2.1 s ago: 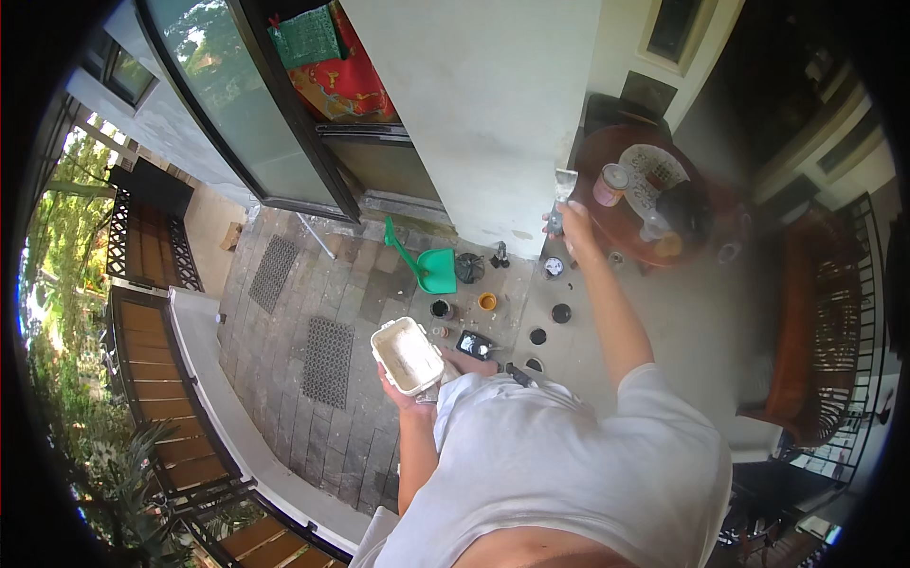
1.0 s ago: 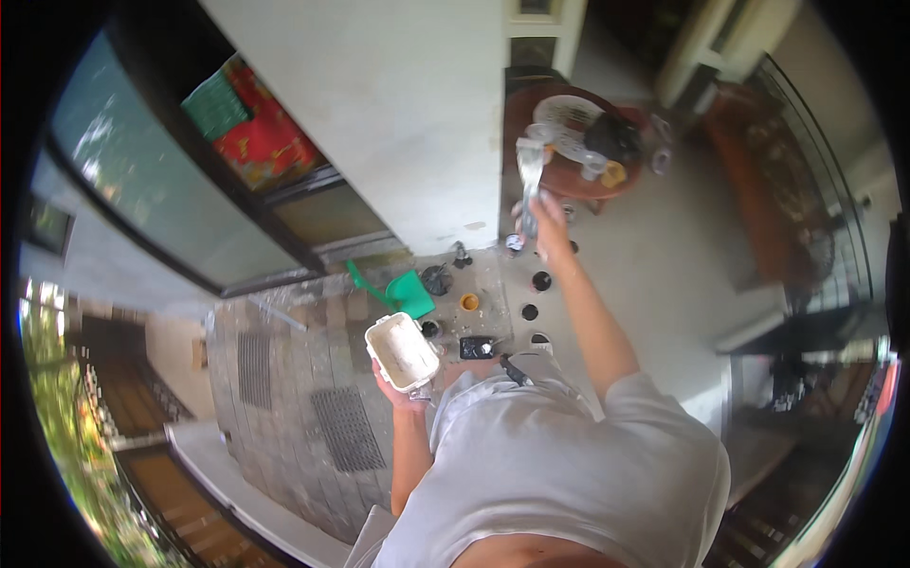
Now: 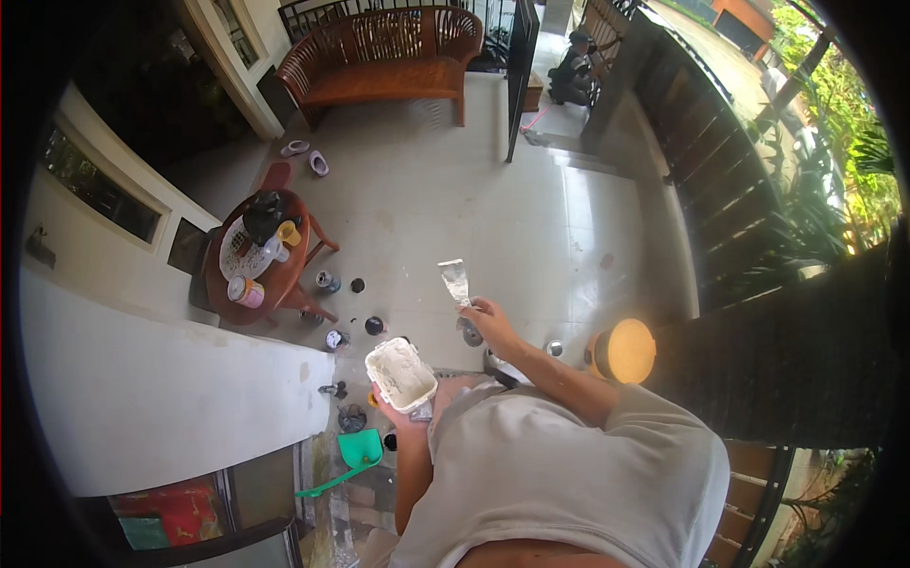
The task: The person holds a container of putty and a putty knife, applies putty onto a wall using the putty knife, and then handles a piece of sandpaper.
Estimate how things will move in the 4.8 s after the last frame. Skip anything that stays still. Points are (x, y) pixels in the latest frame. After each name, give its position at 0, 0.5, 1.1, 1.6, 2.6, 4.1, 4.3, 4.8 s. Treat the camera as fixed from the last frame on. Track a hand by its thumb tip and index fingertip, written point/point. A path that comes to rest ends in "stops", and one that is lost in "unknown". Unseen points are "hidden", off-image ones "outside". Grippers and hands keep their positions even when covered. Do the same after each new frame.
white plastic putty container: (401, 375) (419, 323) (400, 359) (360, 460) (373, 517) (372, 518) (348, 522) (336, 522)
putty knife with blue-grey handle: (461, 300) (470, 245) (440, 283) (358, 422) (259, 452) hidden (77, 435) hidden
left hand: (372, 378)/(388, 351) (389, 333)/(408, 300) (373, 375)/(386, 337) (339, 481)/(340, 446) (365, 536)/(351, 510) (374, 539)/(354, 515) (347, 544)/(331, 519) (327, 539)/(316, 512)
right hand: (461, 307)/(460, 308) (477, 268)/(472, 259) (456, 305)/(461, 310) (380, 435)/(381, 433) (274, 458)/(273, 456) unknown

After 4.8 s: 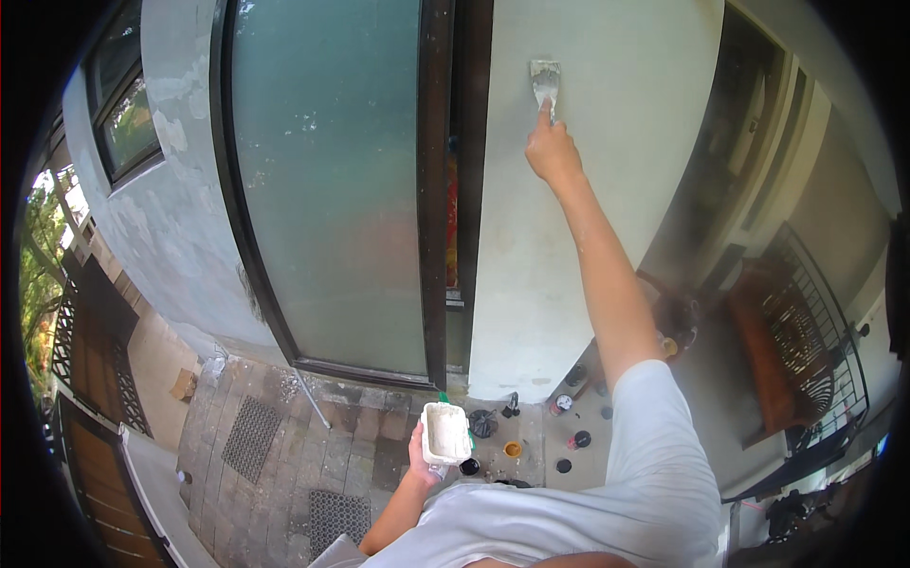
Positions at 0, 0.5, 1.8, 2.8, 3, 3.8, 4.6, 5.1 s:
white plastic putty container: (445, 433) (456, 432) (453, 429) (442, 429) (444, 435) (451, 439) (455, 449) (445, 450)
putty knife with blue-grey handle: (546, 97) (548, 91) (553, 108) (547, 151) (535, 101) (534, 148) (549, 119) (544, 169)
left hand: (420, 420)/(451, 411) (431, 418)/(459, 412) (428, 414)/(456, 408) (415, 416)/(446, 406) (419, 422)/(450, 413) (425, 425)/(456, 419) (429, 436)/(461, 430) (418, 439)/(450, 431)
right hand: (537, 134)/(551, 102) (539, 128)/(551, 94) (556, 127)/(553, 108) (545, 157)/(539, 187) (538, 116)/(542, 147) (532, 156)/(536, 177) (541, 131)/(546, 156) (535, 178)/(550, 193)

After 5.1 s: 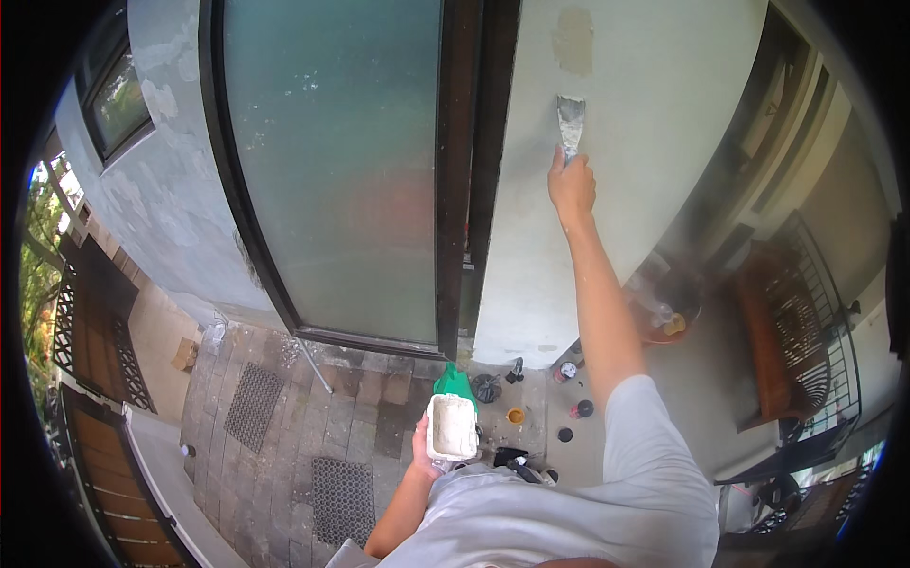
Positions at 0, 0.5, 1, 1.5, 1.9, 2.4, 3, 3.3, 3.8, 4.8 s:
white plastic putty container: (452, 427) (450, 434) (456, 432) (456, 439) (459, 434) (462, 427) (471, 423) (476, 424) (467, 432) (460, 432)
putty knife with blue-grey handle: (570, 136) (581, 90) (569, 85) (560, 62) (580, 113) (571, 129) (578, 122) (597, 114) (572, 96) (568, 148)
right hand: (560, 145)/(574, 163) (569, 99)/(583, 120) (559, 100)/(575, 118) (551, 80)/(570, 97) (570, 128)/(586, 146) (569, 139)/(587, 152) (572, 137)/(588, 152) (590, 133)/(603, 153) (564, 107)/(581, 125) (558, 157)/(570, 172)

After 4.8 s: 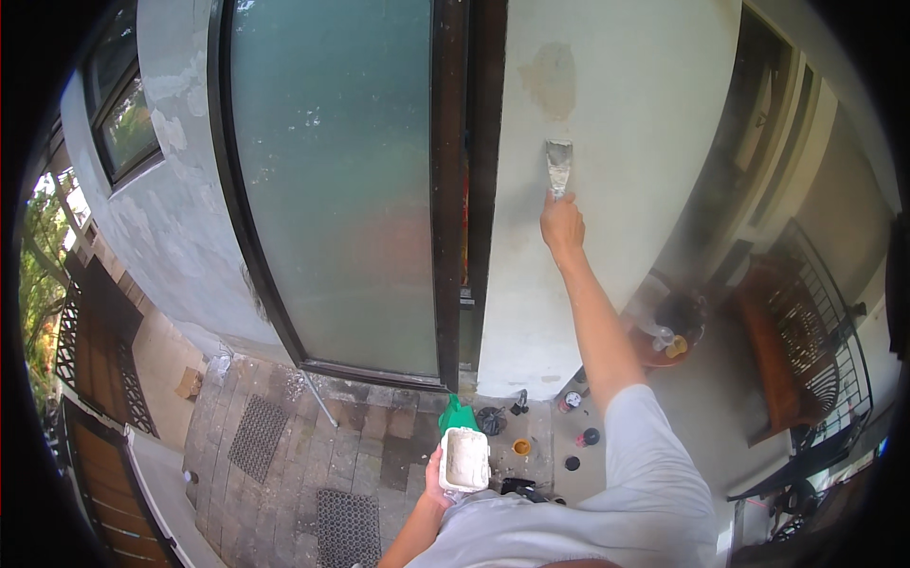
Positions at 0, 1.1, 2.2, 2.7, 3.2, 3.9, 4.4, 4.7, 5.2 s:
white plastic putty container: (464, 460) (481, 462) (679, 542) (694, 567) outside outside outside outside outside
putty knife with blue-grey handle: (559, 179) (561, 185) outside outside outside outside hidden outside hidden
left hand: (438, 447)/(470, 438) (460, 448)/(491, 445) (690, 521)/(695, 535) (710, 554)/outside outside outside outside outside outside
right hand: (549, 188)/(562, 202) (557, 202)/(571, 212) outside outside outside outside unknown

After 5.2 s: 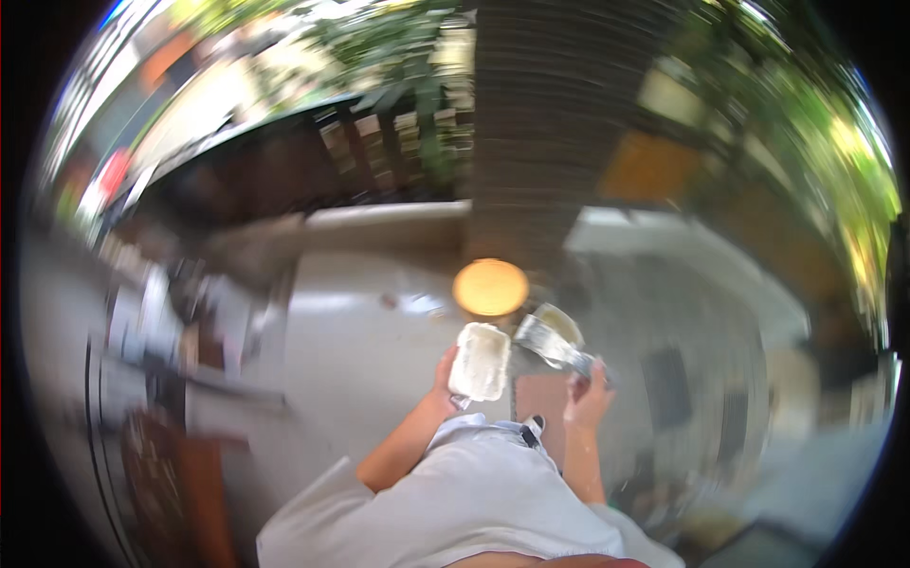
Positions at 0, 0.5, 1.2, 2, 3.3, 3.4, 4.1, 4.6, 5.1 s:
white plastic putty container: (481, 362) (372, 369) (340, 263) (313, 178) (319, 111) (321, 107) (325, 90) (345, 94) (324, 82)
putty knife with blue-grey handle: (564, 355) (430, 329) (362, 197) (362, 141) (414, 85) (412, 78) (339, 77) (348, 75) (338, 92)
left hand: (453, 342)/(483, 340) (344, 365)/(370, 344) (314, 270)/(335, 248) (292, 172)/(319, 168) (305, 99)/(332, 102) (309, 94)/(337, 98) (315, 80)/(338, 81) (346, 83)/(365, 89) (334, 85)/(344, 81)
right hand: (590, 360)/(584, 363) (458, 315)/(452, 317) (381, 178)/(376, 186) (379, 137)/(374, 142) (412, 88)/(420, 91) (410, 84)/(417, 85) (344, 77)/(351, 79) (348, 74)/(366, 76) (413, 77)/(423, 77)

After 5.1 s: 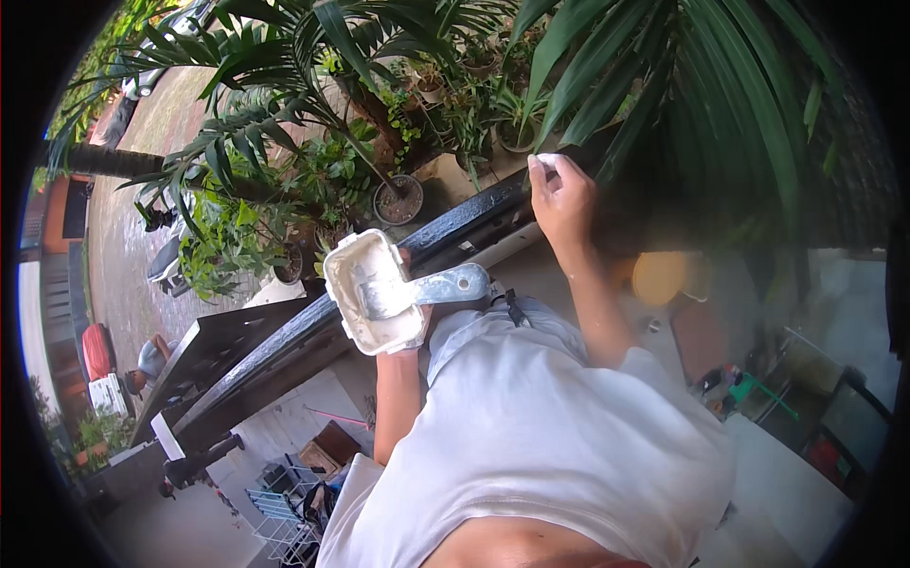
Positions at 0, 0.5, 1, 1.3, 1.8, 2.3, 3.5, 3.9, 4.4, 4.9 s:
white plastic putty container: (373, 291) (371, 294) (387, 262) (404, 250) (389, 281) (404, 311) (486, 375) (465, 387) (461, 376) (454, 351)
putty knife with blue-grey handle: (422, 291) (420, 288) (440, 265) (458, 260) (435, 300) (444, 333) (526, 379) (511, 374) (497, 349) (479, 324)
left hand: (400, 285)/(395, 251) (393, 298)/(370, 253) (376, 260)/(395, 221) (385, 247)/(413, 208) (351, 266)/(397, 238) (377, 290)/(421, 284) (449, 361)/(498, 341) (428, 383)/(466, 355) (429, 380)/(451, 348) (427, 361)/(441, 330)
right hand: (527, 166)/(543, 155) (519, 170)/(509, 172) (537, 192)/(529, 199) (548, 186)/(537, 187) (513, 236)/(503, 247) (508, 362)/(487, 366) (566, 371)/(560, 372) (548, 343)/(545, 357) (524, 322)/(522, 326) (498, 302)/(496, 306)

